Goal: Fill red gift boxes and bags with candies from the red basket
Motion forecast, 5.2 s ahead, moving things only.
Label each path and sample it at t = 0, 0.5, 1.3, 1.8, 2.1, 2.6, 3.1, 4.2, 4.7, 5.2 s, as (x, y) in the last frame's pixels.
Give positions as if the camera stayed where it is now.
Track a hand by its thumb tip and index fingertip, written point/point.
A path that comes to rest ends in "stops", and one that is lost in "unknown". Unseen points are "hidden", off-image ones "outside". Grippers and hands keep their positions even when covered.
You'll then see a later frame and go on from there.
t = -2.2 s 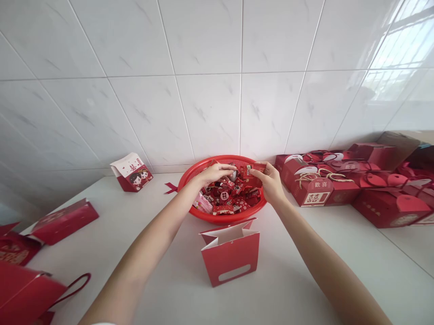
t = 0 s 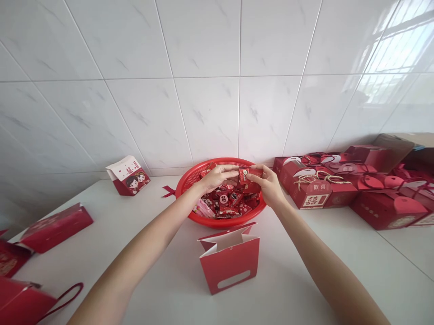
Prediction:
left hand: (241, 175)/(243, 173) (236, 215)/(247, 211) (241, 178)/(243, 178) (251, 179)/(240, 176) (248, 172)/(243, 177) (233, 215)/(242, 214) (227, 213)/(230, 209) (228, 196)/(236, 195) (223, 210)/(233, 210) (235, 201)/(233, 203)
right hand: (246, 173)/(251, 167) (247, 169)/(255, 167) (257, 163)/(263, 166) (246, 170)/(249, 170) (240, 179)/(244, 173) (251, 171)/(257, 165) stops

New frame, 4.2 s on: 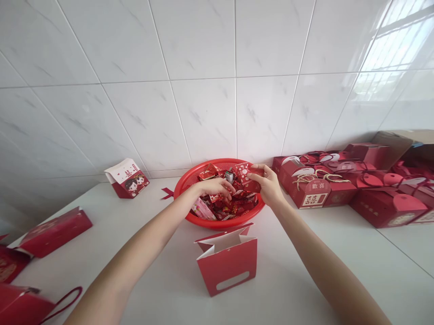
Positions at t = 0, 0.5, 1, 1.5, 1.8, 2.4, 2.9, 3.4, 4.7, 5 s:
red gift bag with oval window: (228, 263) (228, 263) (228, 263) (228, 263) (228, 263) (229, 255) (232, 257) (232, 255) (227, 229) (235, 214)
handful of red wrapped candies: (247, 177) (247, 179) (248, 176) (239, 180) (240, 185) (242, 209) (230, 214) (239, 206) hidden hidden
left hand: (227, 198)/(235, 196) (222, 212)/(233, 212) (234, 203)/(232, 205) (230, 185)/(224, 172) (225, 197)/(220, 183) (217, 241)/(230, 223) (217, 249)/(212, 236) (217, 248)/(230, 220) (206, 192)/(211, 180) (217, 195)/(222, 179)
right hand: (247, 174)/(253, 167) (247, 174)/(253, 168) (247, 173)/(253, 167) (243, 174)/(246, 169) (242, 177)/(246, 170) (243, 210)/(240, 191) (230, 217)/(232, 202) (217, 208)/(231, 196) (227, 204)/(223, 197) (240, 183)/(243, 183)

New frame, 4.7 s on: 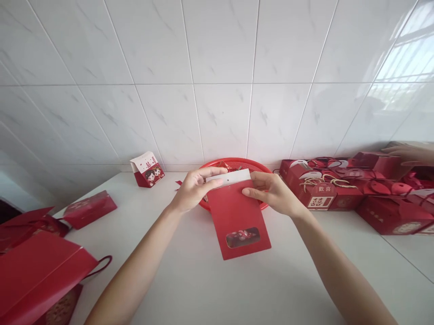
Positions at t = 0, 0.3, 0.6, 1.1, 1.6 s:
red gift bag with oval window: (238, 217) (246, 204) (245, 208) (247, 212) (274, 200)
left hand: (224, 181)/(227, 173) (234, 184)/(237, 172) (232, 184)/(232, 174) (234, 184)/(235, 175) (251, 203)/(254, 189)
right hand: (243, 192)/(238, 187) (255, 175)/(256, 176) (255, 172)/(253, 173) (253, 176)/(252, 179) (280, 162)/(279, 168)

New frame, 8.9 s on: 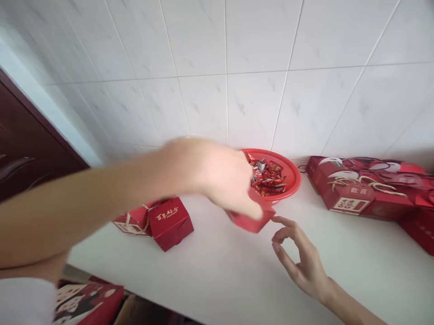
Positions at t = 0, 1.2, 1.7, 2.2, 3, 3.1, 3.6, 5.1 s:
handful of red wrapped candies: hidden hidden hidden hidden (270, 164) (268, 163) (271, 159) (257, 163)
left hand: (263, 228)/(245, 215) (263, 196)/(243, 205) (260, 184)/(243, 192) (249, 196)/(252, 189) (251, 196)/(248, 199) (251, 197)/(253, 202) (257, 186)/(253, 189) (258, 163)/(256, 160)
right hand: (278, 245)/(277, 243) (282, 197)/(277, 208) (270, 168)/(271, 175) (270, 194)/(258, 179) (265, 166)/(270, 167) (266, 163)/(269, 166) (270, 157)/(272, 161) (254, 166)/(256, 171)

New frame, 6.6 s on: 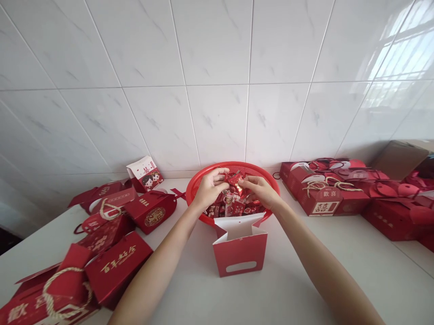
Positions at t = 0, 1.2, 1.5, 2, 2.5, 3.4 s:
handful of red wrapped candies: (234, 183) (241, 188) (243, 187) (243, 186) (244, 187) (249, 186)
left hand: (230, 186)/(231, 172) (222, 204)/(224, 199) (219, 222)/(228, 202) (218, 221)/(224, 205) (220, 217)/(225, 212) (225, 190)/(228, 193)
right hand: (236, 182)/(245, 189) (238, 189)/(236, 186) (240, 187)/(238, 182) (241, 187)/(240, 182) (241, 188)/(240, 182) (245, 180)/(245, 178)

